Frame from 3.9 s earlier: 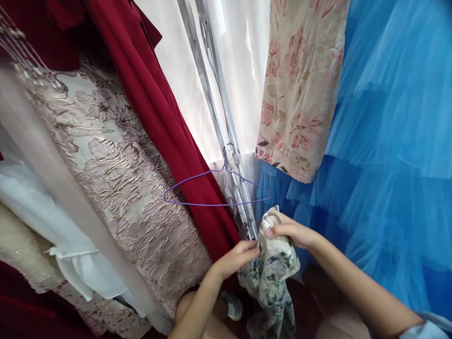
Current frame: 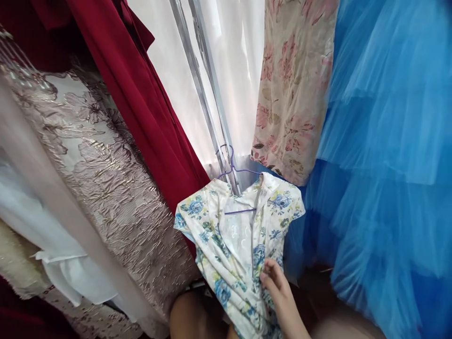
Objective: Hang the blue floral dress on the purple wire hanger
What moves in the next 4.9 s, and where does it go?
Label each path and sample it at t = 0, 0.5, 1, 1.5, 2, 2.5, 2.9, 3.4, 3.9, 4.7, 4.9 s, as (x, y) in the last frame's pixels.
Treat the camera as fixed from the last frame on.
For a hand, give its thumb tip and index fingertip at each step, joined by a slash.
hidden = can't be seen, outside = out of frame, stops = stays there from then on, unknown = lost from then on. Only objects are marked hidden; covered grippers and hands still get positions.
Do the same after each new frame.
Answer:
blue floral dress: (239, 252) (242, 244) (236, 239) (245, 247) (250, 237) (248, 234) (248, 233) (249, 231) (248, 233) (274, 248) (269, 264)
right hand: (262, 272)/(261, 268) (256, 262)/(259, 267) (253, 260)/(254, 260) (259, 269)/(265, 279) (253, 228)/(259, 238) (241, 187)/(245, 192) (242, 192)/(243, 195) (243, 194)/(250, 200) (250, 229)/(254, 234) (264, 216)/(264, 218) (261, 216)/(271, 238)

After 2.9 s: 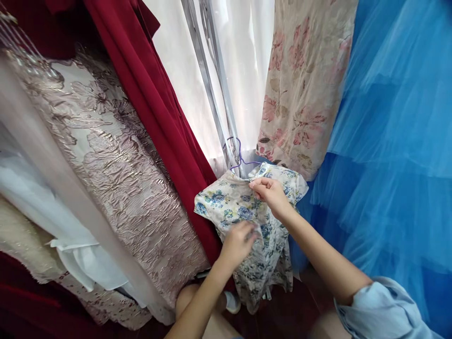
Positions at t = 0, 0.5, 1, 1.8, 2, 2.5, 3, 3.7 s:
blue floral dress: (256, 226) (256, 224) (254, 226) (280, 242) (275, 257) (273, 258) (241, 239) (256, 231)
left hand: (254, 234)/(257, 227) (244, 179)/(246, 182) (189, 193)/(194, 196) (265, 217)/(269, 223) (263, 214)/(265, 221) (244, 256)/(248, 256) (187, 205)/(197, 200) (214, 186)/(209, 196)
right hand: (250, 185)/(250, 188) (251, 187)/(257, 193) (256, 223)/(261, 227) (270, 211)/(270, 213) (267, 210)/(277, 232) (280, 201)/(277, 197) (262, 194)/(264, 196) (283, 181)/(284, 177)

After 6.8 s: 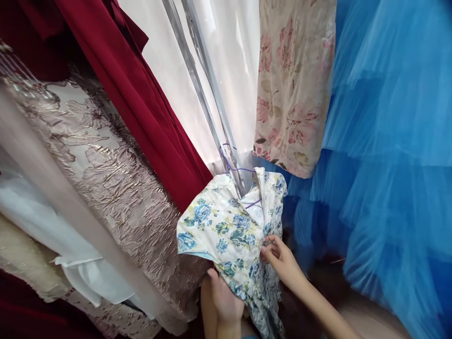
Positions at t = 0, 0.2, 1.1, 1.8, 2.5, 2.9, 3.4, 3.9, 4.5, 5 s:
blue floral dress: (242, 240) (242, 238) (246, 243) (249, 236) (253, 234) (249, 234) (250, 228) (266, 240) (273, 273) (253, 249)
right hand: (263, 246)/(264, 244) (264, 243)/(266, 242) (266, 257)/(267, 260) (270, 268)/(273, 276) (242, 178)/(241, 188) (244, 190)/(246, 198) (244, 202)/(249, 209) (253, 235)/(255, 239) (262, 231)/(262, 233) (257, 196)/(257, 197)

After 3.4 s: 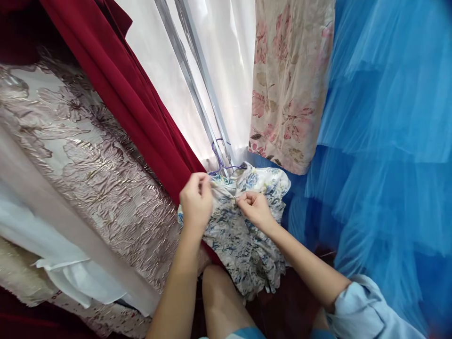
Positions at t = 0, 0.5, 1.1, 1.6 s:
blue floral dress: (244, 228) (260, 239) (267, 273) (247, 248)
right hand: (238, 201)/(243, 208) (247, 233)/(249, 238) (256, 230)/(256, 232) (251, 194)/(252, 196)

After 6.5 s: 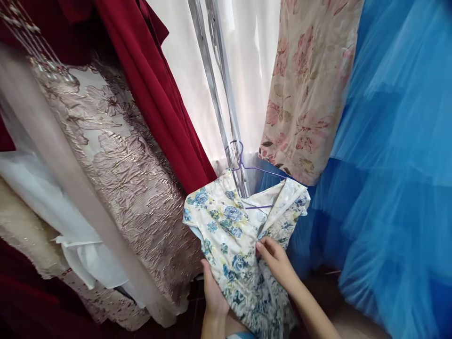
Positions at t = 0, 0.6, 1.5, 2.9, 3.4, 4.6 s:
blue floral dress: (247, 250) (253, 240) (257, 242) (254, 231) stops
right hand: (258, 243)/(258, 250) (259, 262)/(266, 276) (282, 198)/(285, 190) (274, 260)/(271, 262) (255, 224)/(254, 225) (271, 259)/(268, 259)

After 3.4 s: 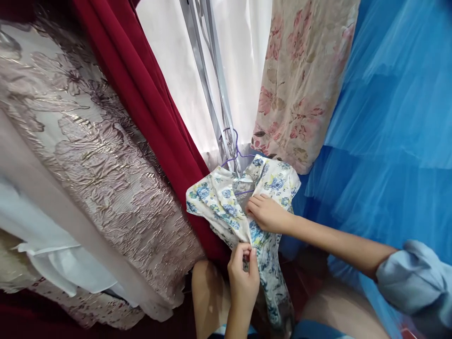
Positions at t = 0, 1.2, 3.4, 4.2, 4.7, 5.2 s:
blue floral dress: (251, 226) (249, 225) (270, 217) (284, 237) (300, 280) (253, 252)
left hand: (253, 253)/(254, 256) (267, 270)/(269, 276) unknown
right hand: (251, 215)/(250, 215) (267, 247)/(265, 247) (258, 209)/(257, 212) (276, 236)/(277, 233) (310, 271)/(310, 266) (269, 193)/(272, 196)

